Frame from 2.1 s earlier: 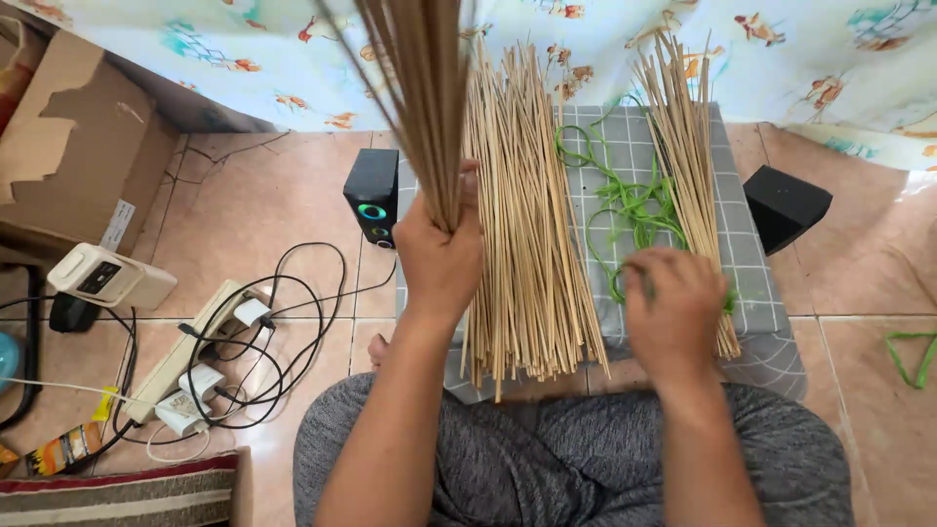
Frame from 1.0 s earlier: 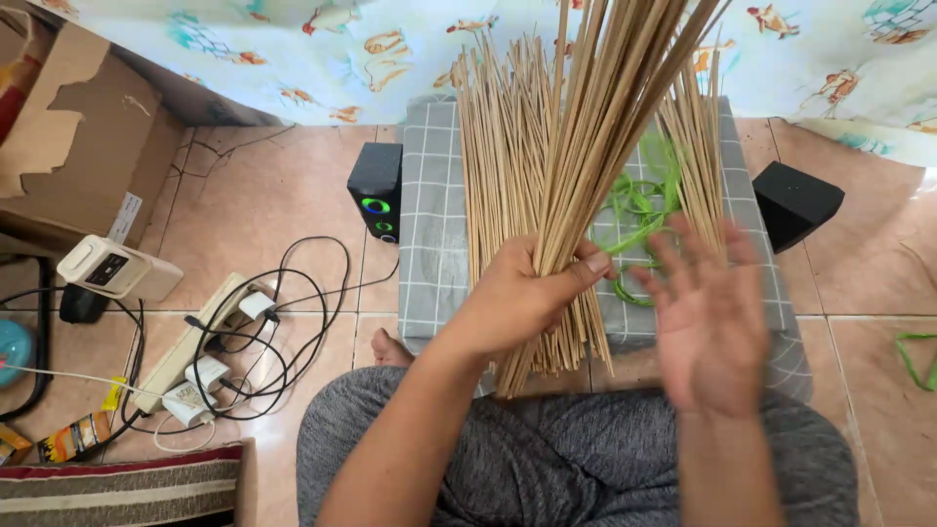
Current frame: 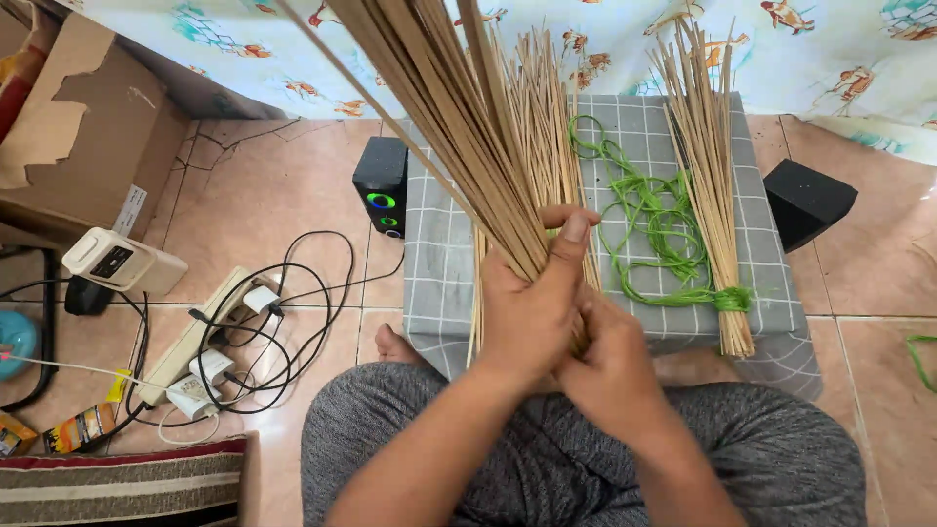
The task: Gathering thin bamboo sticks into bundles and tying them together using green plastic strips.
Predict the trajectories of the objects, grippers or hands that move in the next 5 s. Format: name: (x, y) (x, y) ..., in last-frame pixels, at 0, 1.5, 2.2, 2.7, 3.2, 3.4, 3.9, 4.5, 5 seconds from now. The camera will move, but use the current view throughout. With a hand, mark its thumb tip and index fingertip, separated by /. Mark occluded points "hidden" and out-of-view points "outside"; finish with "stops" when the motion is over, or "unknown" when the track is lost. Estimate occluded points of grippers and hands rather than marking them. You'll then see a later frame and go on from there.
bamboo stick bundle: (476, 161) (276, 226) (294, 347) (614, 300) (287, 129) (279, 190) (251, 249) (282, 303) (306, 330)
green plastic strip: hidden hidden (602, 267) (555, 256) (595, 285) (656, 302) (599, 348) (654, 415) (656, 405)
left hand: (578, 228)/(595, 225) (536, 348)/(536, 334) (599, 382)/(587, 308) (597, 331)/(578, 329) (541, 274)/(493, 243) (530, 322)/(493, 303) (519, 319)/(504, 327) (559, 391)/(539, 401) (568, 395)/(546, 402)
right hand: (548, 353)/(542, 314) (576, 358)/(580, 326) (620, 300)/(633, 291) (606, 312)/(640, 260) (621, 359)/(614, 334) (614, 385)/(606, 359) (647, 390)/(631, 366) (656, 369)/(634, 352) (669, 376)/(636, 348)

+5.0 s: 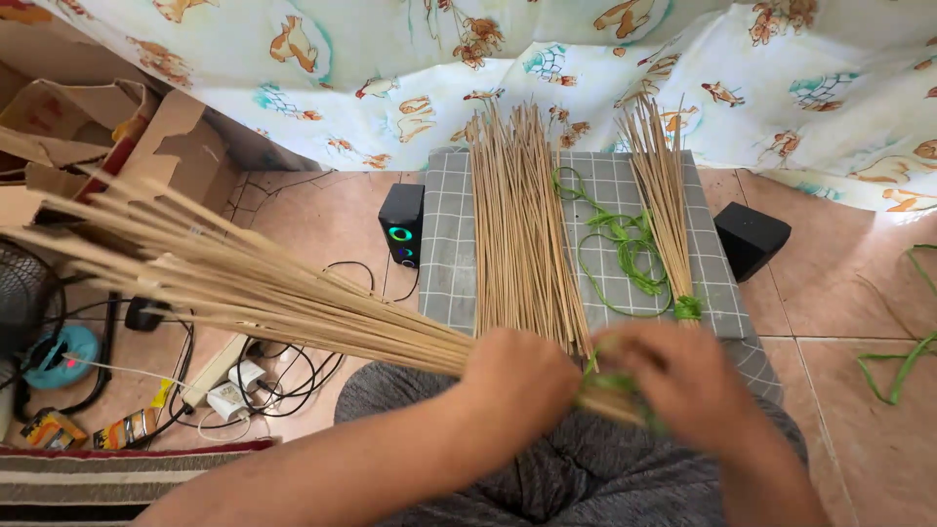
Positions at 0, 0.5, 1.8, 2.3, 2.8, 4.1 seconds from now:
bamboo stick bundle: (344, 319) (347, 327) (375, 378) (353, 380) (516, 435) (518, 398)
green plastic strip: (612, 384) (599, 374) (576, 429) (565, 416) (552, 321) (576, 292)
left hand: (546, 383)/(529, 388) (540, 368)/(528, 374) (541, 424)/(525, 424) (534, 407)/(517, 408) (564, 333)/(564, 309) (573, 294)/(580, 281)
right hand: (621, 360)/(596, 339) (634, 368)/(607, 350) (588, 360)/(574, 349) (596, 399)/(590, 392) (597, 389)/(593, 389) (567, 304)/(566, 288)

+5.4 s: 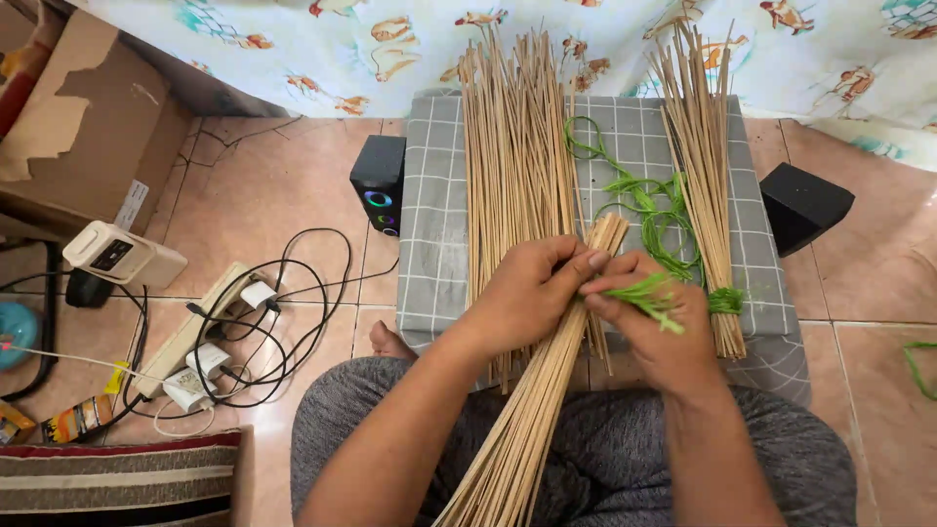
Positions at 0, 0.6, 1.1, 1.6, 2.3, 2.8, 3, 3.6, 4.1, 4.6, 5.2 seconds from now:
bamboo stick bundle: (534, 398) (539, 404) (537, 404) (534, 400) (538, 389) (533, 389) (534, 389) (535, 390) (523, 382) (542, 397) (833, 239)
green plastic strip: (632, 294) (610, 287) (605, 286) (607, 276) (603, 267) (587, 269) (588, 269) (585, 277) (565, 272) (591, 290) outside
left hand: (595, 258)/(590, 292) (603, 306)/(600, 301) (595, 305)/(597, 297) (579, 291)/(595, 275) (579, 293)/(586, 300) (571, 278)/(580, 293) (572, 277)/(581, 292) (565, 269)/(567, 269) (530, 237)/(528, 245) (557, 250)/(565, 264) (499, 202)/(502, 179)
right hand: (584, 295)/(588, 287) (620, 265)/(617, 266) (620, 261)/(614, 267) (623, 255)/(621, 261) (610, 292)/(650, 248) (577, 295)/(587, 272) (591, 281)/(594, 266) (615, 274)/(609, 279) (608, 297)/(616, 332) (606, 319)/(564, 299) (922, 405)/outside

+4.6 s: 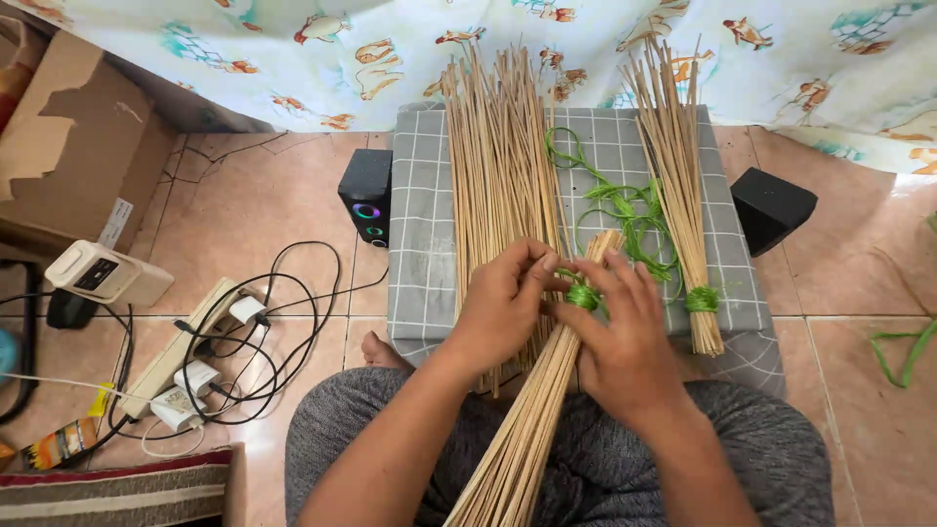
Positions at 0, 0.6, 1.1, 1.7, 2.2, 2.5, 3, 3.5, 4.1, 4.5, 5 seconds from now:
bamboo stick bundle: (537, 403) (808, 239) (801, 199) (695, 190) (704, 209) stops
green plastic strip: (581, 296) outside (778, 361) (710, 288) stops
left hand: (547, 258)/(555, 271) (489, 213)/(491, 190) (497, 228)/(482, 202) (476, 249)/(455, 228) (493, 245)/(463, 207) (504, 260)/(471, 218) (502, 261)/(466, 208) (497, 264)/(466, 202) (500, 262)/(462, 197) (480, 249)/(452, 212) (500, 252)/(467, 231)
right hand: (597, 323)/(556, 305) (899, 395)/outside (806, 313)/(850, 278) (723, 268)/(731, 242) (734, 246)/(768, 228) (564, 281)/(553, 257) (515, 302)/(510, 256) (513, 305)/(514, 260) (512, 302)/(513, 261) (515, 305)/(516, 260) (518, 309)/(518, 261)

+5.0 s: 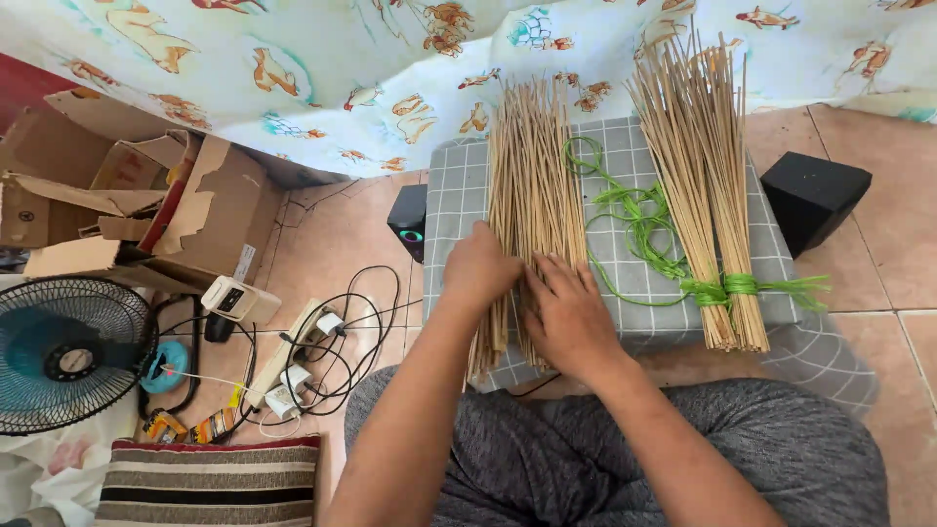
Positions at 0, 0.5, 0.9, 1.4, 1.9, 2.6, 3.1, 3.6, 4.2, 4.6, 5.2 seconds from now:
bunch of loose bamboo sticks: (509, 220) (511, 222) (510, 224) (512, 218) (517, 214) (508, 227) (512, 237) (506, 239) (510, 238) (508, 235) (514, 231)
left hand: (509, 262)/(484, 246) (525, 261)/(487, 242) (524, 261)/(487, 241) (511, 254)/(491, 237) (525, 252)/(497, 238) (509, 255)/(488, 240) (521, 265)/(507, 253) (497, 268)/(497, 255) (505, 276)/(485, 250) (502, 265)/(503, 254) (509, 265)/(505, 251)

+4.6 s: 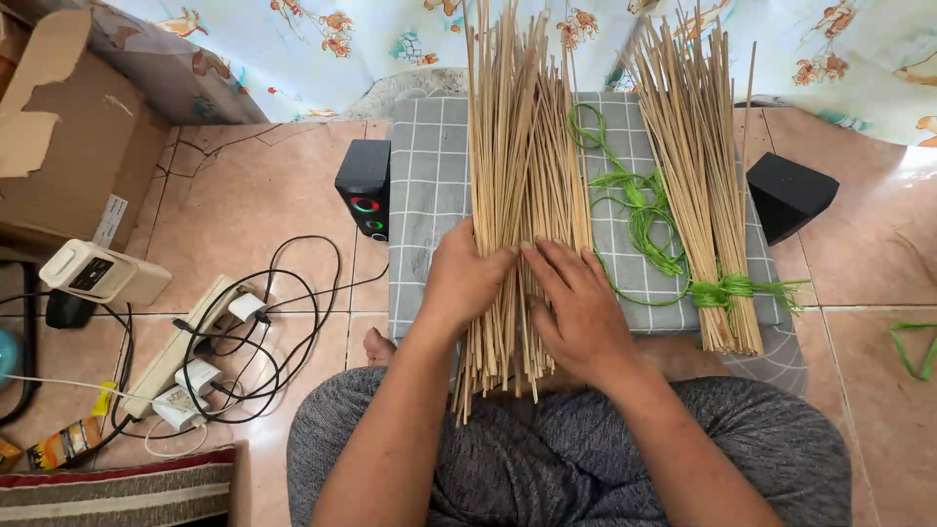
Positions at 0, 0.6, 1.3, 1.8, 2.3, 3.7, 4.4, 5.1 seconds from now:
bunch of loose bamboo sticks: (499, 212) (506, 207) (505, 211) (511, 210) (506, 207) (444, 141) (461, 144) (446, 159)
left hand: (508, 252)/(502, 236) (517, 252)/(503, 232) (515, 259)/(497, 242) (529, 264)/(500, 239) (520, 256)/(499, 239) (474, 191)/(463, 180) (487, 199)/(483, 191) (487, 211)/(487, 218)
right hand: (538, 300)/(523, 245) (536, 300)/(525, 242) (538, 303)/(527, 251) (539, 302)/(527, 238) (541, 305)/(530, 238) (537, 302)/(523, 258) (526, 283)/(513, 273) (578, 307)/(566, 287)

